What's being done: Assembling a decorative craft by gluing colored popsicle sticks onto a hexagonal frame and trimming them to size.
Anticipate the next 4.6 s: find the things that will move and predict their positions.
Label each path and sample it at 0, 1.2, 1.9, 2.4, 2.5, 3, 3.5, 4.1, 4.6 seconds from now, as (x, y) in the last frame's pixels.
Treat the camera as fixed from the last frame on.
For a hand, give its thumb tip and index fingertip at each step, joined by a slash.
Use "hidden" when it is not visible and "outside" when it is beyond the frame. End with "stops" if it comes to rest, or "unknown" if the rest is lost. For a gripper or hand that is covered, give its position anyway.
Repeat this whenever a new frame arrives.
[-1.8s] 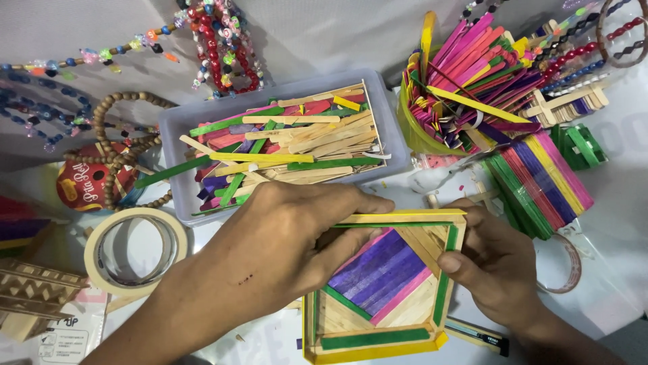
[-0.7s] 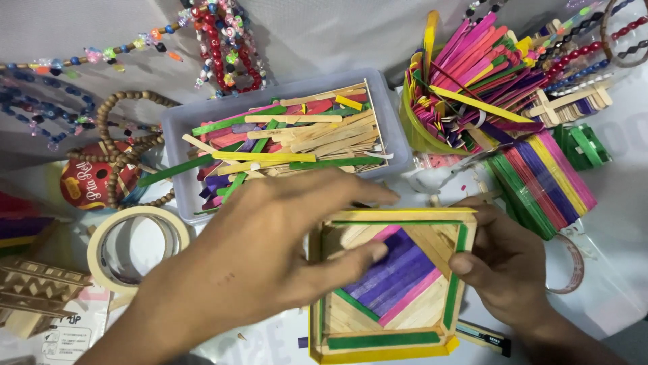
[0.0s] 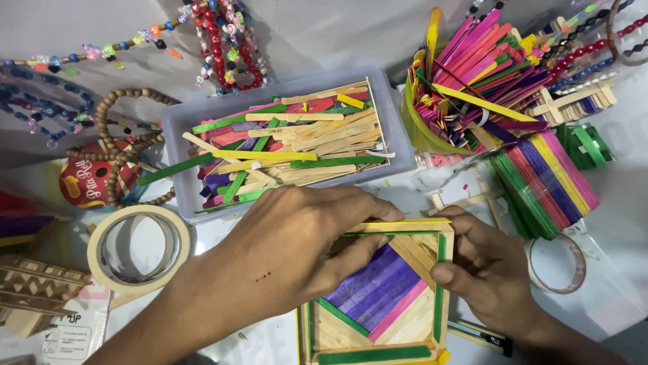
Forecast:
colorful popsicle stick tray: (375, 294) (356, 301) (368, 315) (365, 321) (365, 323) (361, 321) (348, 309) (350, 313) (343, 305)
small white glue bottle with long nozzle: (433, 177) (433, 177) (433, 177) (433, 177) (433, 177) (433, 177) (433, 177) (433, 179) (498, 216)
left hand: (380, 239)/(392, 220) (364, 239)/(382, 219) (379, 260)/(400, 245) (379, 272)/(396, 260) (382, 273)/(395, 260) (378, 268)/(388, 257) (358, 249)/(371, 237) (357, 253)/(372, 244) (349, 244)/(367, 229)
right hand: (434, 267)/(430, 223) (411, 261)/(408, 243) (415, 264)/(425, 240) (420, 271)/(428, 247) (419, 273)/(427, 250) (423, 281)/(427, 245) (461, 202)/(476, 169) (428, 195)/(465, 199) (482, 215)/(510, 206)

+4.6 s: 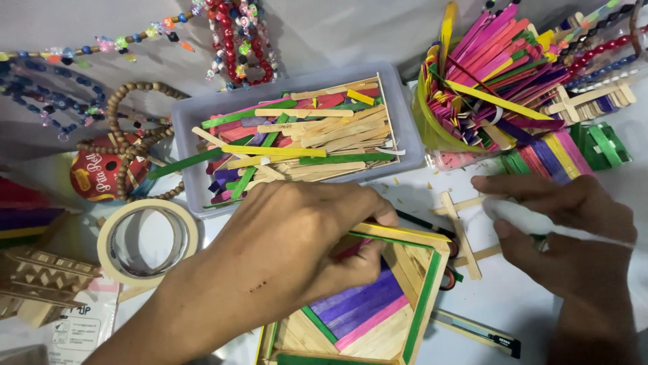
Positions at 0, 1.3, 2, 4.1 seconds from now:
colorful popsicle stick tray: (354, 304) (346, 295) (342, 295) (342, 301)
small white glue bottle with long nozzle: (521, 217) (589, 272) (549, 308) (571, 229)
left hand: (361, 243)/(379, 228) (362, 238)/(364, 216) (363, 237)/(364, 211) (353, 242)/(364, 225)
right hand: (494, 215)/(523, 207) (567, 274)/(564, 289) (548, 285)/(525, 292) (547, 233)/(508, 233)

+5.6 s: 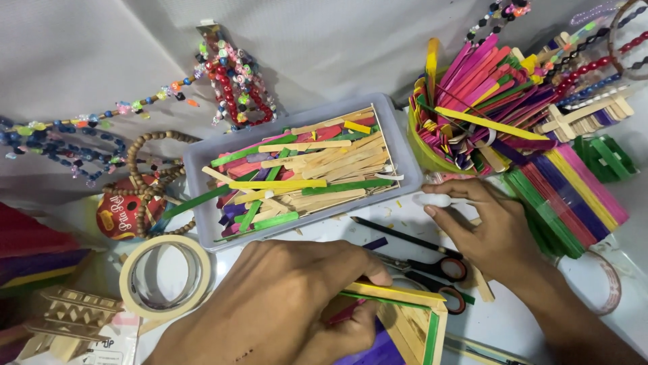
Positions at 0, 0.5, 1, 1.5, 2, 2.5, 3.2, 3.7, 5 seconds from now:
colorful popsicle stick tray: (372, 335) (373, 338) (370, 337) (367, 337) (366, 336) (375, 341) (379, 310) (377, 310) (372, 306)
left hand: (359, 319)/(384, 284) (360, 320)/(387, 286) (361, 312)/(386, 285) (359, 312)/(386, 287) (363, 307)/(388, 287) (376, 303)/(396, 293) (380, 259)/(379, 244) (380, 256)/(382, 239) (388, 264)/(396, 232)
right hand: (432, 210)/(433, 189) (423, 211)/(430, 186) (425, 212)/(433, 182) (444, 227)/(455, 184) (446, 337)/(445, 268) (428, 309)/(428, 284) (458, 279)/(454, 253) (466, 269)/(456, 257) (453, 273)/(446, 259)

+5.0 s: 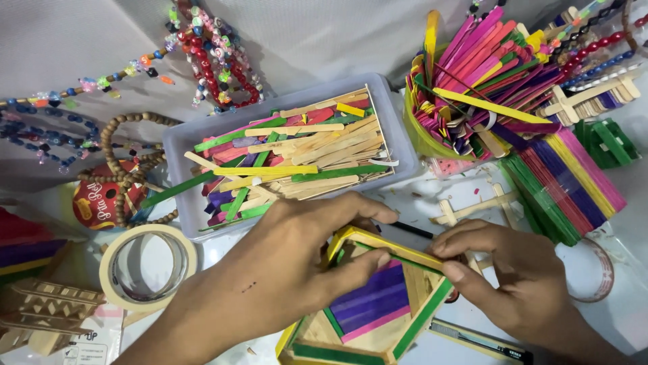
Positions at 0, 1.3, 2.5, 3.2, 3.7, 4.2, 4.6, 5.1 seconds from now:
colorful popsicle stick tray: (367, 299) (372, 311) (399, 286) (412, 304) (414, 305) (417, 302) (402, 308) (397, 321)
left hand: (384, 257)/(392, 223) (395, 271)/(407, 236) (353, 224)/(367, 209) (377, 256)/(375, 255) (375, 264)/(379, 259) (388, 283)/(407, 245) (389, 267)/(415, 245) (395, 270)/(404, 262)
right hand: (451, 263)/(443, 249) (421, 273)/(426, 267) (451, 248)/(454, 211) (446, 251)/(450, 221) (450, 253)/(455, 224) (469, 250)/(476, 221) (456, 268)/(462, 239) (439, 280)/(446, 255)

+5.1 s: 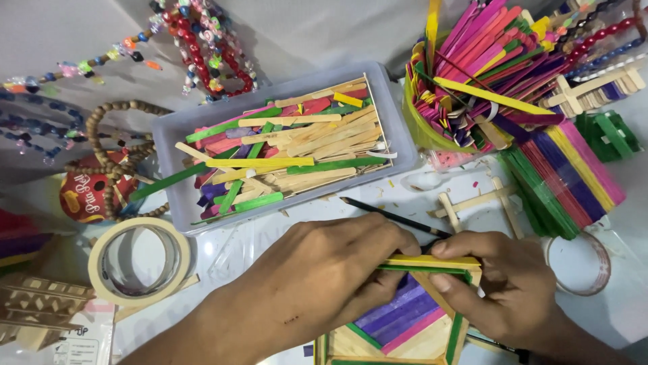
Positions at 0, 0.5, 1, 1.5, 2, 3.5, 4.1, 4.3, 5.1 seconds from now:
colorful popsicle stick tray: (395, 316) (390, 321) (390, 321) (388, 323) (388, 324) (385, 328) (377, 325) (376, 327) (379, 311)
left hand: (394, 266)/(403, 258) (393, 270)/(392, 266) (393, 271)/(392, 269) (388, 275)/(388, 273) (392, 279)/(381, 275) (382, 286)/(377, 277) (370, 279)/(388, 266) (371, 283)/(388, 266) (389, 261)/(394, 265)
right hand: (438, 275)/(445, 249) (426, 280)/(434, 253) (426, 281)/(433, 251) (429, 280)/(439, 245) (425, 286)/(433, 255) (424, 293)/(431, 261) (486, 188)/(492, 178) (455, 202)/(469, 172) (422, 188)/(444, 185)

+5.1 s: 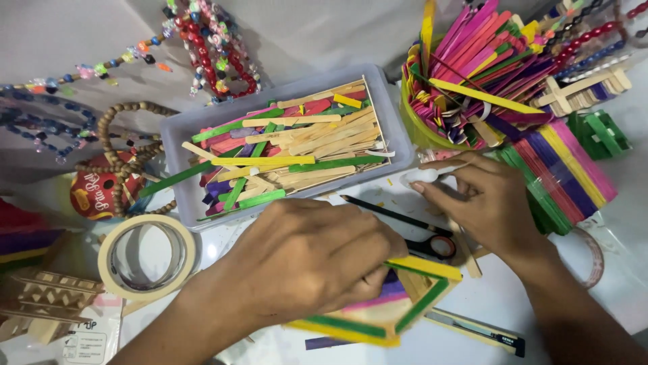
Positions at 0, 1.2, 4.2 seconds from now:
colorful popsicle stick tray: (375, 296) (413, 305) (403, 284)
left hand: (384, 249)/(388, 253) (426, 320)/(427, 327) (424, 285)/(414, 302)

